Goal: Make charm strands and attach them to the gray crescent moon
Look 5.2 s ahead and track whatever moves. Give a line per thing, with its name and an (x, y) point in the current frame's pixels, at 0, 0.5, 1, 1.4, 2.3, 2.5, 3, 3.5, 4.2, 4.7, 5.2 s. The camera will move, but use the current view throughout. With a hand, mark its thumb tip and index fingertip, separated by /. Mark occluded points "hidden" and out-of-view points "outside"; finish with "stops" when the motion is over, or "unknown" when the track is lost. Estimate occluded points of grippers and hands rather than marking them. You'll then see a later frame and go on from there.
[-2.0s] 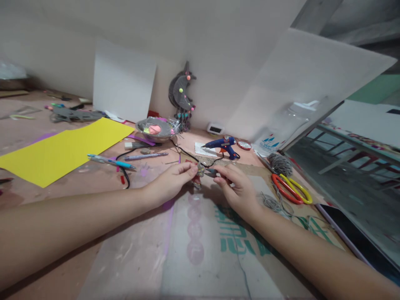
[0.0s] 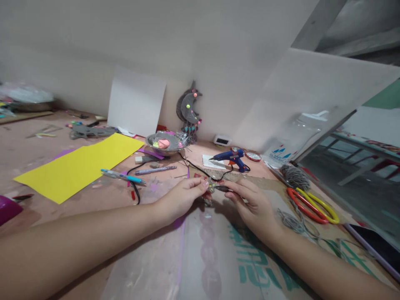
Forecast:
small metal thread snips: (223, 188) (222, 188) (221, 189) (221, 190) (237, 175) (228, 185) (227, 183) (225, 184) (235, 197) (240, 190) (236, 192)
left hand: (214, 182)/(211, 193) (213, 181)/(210, 193) (212, 181)/(209, 194) (210, 181)/(208, 195) (212, 181)/(208, 195) (212, 182)/(209, 194) (214, 182)/(209, 194) (210, 180)/(207, 194) (215, 194)/(217, 202) (214, 190)/(212, 194) (214, 185)/(211, 191)
right hand: (227, 192)/(219, 185) (227, 192)/(219, 185) (227, 193)/(219, 185) (226, 193)/(219, 185) (239, 176)/(233, 175) (230, 189)/(226, 183) (230, 187)/(226, 182) (229, 189)/(223, 183) (222, 197)/(221, 197) (230, 191)/(223, 184) (229, 192)/(220, 181)

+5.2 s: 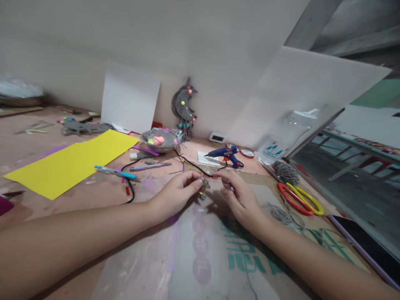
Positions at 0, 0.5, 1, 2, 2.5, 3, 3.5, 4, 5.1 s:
small metal thread snips: (227, 186) (216, 182) (214, 184) (216, 184) (214, 183) (214, 184) (214, 184) (216, 183) (225, 190)
right hand: (221, 186)/(213, 176) (220, 186)/(212, 179) (218, 188)/(211, 181) (220, 186)/(213, 181) (219, 187)/(212, 182) (218, 187)/(211, 182) (218, 187)/(211, 182) (219, 186)/(213, 181) (216, 191)/(212, 185)

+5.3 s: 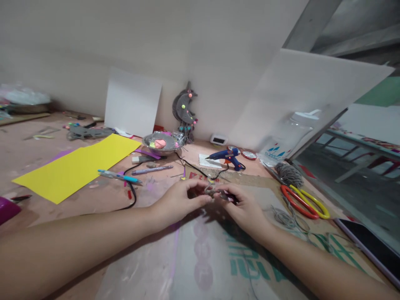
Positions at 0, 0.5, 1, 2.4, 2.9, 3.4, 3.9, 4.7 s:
small metal thread snips: (227, 194) (222, 185) (215, 187) stops
left hand: (209, 197)/(211, 195) (207, 187)/(207, 188) stops
right hand: (218, 195)/(212, 193) (224, 187)/(217, 180) (219, 191)/(213, 184) stops

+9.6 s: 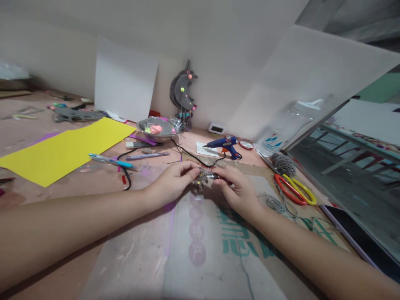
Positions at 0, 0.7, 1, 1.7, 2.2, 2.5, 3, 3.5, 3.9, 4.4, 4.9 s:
left hand: (202, 170)/(204, 176) (206, 171)/(202, 182) (206, 171)/(202, 183) (205, 170)/(200, 181) stops

